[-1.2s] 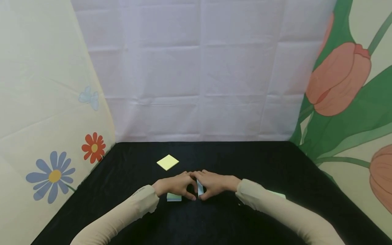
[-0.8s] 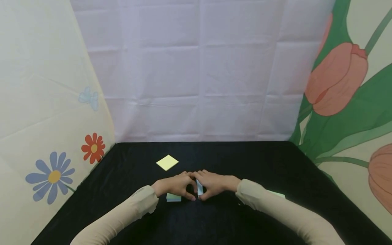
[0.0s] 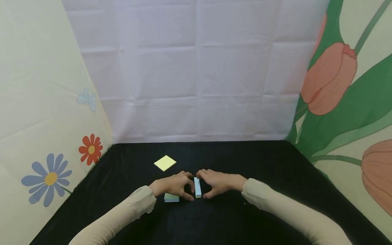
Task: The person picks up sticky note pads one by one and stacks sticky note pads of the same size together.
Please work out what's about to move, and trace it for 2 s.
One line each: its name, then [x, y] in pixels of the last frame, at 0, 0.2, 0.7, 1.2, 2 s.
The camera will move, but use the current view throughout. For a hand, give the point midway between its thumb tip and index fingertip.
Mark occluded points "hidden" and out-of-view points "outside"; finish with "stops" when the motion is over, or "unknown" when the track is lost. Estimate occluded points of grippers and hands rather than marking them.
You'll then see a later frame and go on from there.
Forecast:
left hand: [201, 197] [201, 197] [199, 197] [199, 193] [197, 188]
right hand: [207, 188] [210, 189] [218, 191] [224, 192] [228, 193]

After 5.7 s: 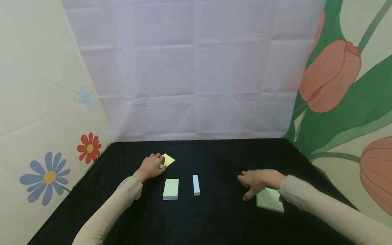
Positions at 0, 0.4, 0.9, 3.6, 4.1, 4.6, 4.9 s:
light green square sticky note pad: [269, 199] [269, 199] [269, 199] [266, 195] [263, 193] [259, 191] [255, 190]
right hand: [254, 194] [260, 197] [266, 198] [262, 194] unknown

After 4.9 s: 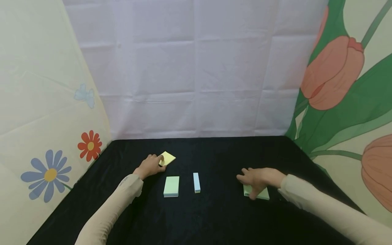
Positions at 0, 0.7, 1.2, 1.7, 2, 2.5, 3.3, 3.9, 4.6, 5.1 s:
light green square sticky note pad: [255, 188] [246, 185] [241, 184] [233, 184] [228, 184] [225, 184] [221, 185] [221, 184] [221, 181] [221, 181]
right hand: [253, 188] [247, 191] [243, 190] [235, 190] [230, 190] [227, 191] [224, 190] [225, 191] [232, 187] [236, 187]

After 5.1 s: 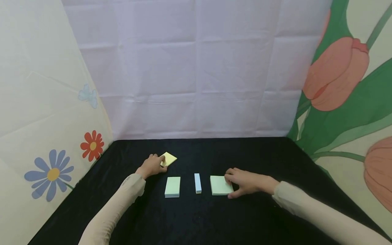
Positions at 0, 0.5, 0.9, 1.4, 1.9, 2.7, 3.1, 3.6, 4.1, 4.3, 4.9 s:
yellow square sticky note pad: [167, 159] [167, 159] [167, 159] [167, 159] [168, 160] [169, 161] [170, 159] [173, 159] [174, 159] [174, 159] [180, 156]
left hand: [173, 166] [173, 166] [174, 166] [174, 165] [173, 166] [174, 166] [175, 164] [178, 164] [178, 164] [178, 164] [184, 163]

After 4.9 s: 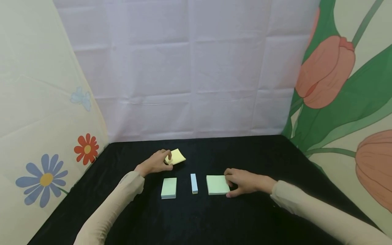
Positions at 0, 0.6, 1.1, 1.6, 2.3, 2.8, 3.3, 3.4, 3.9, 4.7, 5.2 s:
yellow square sticky note pad: [175, 157] [182, 156] [188, 157] [193, 158] [201, 162] [205, 165] [208, 167] [208, 167] [211, 171] [215, 176] [218, 180]
left hand: [179, 163] [185, 163] [191, 163] [196, 165] [203, 169] [206, 172] [209, 174] [209, 175] [211, 180] [216, 184] [218, 188]

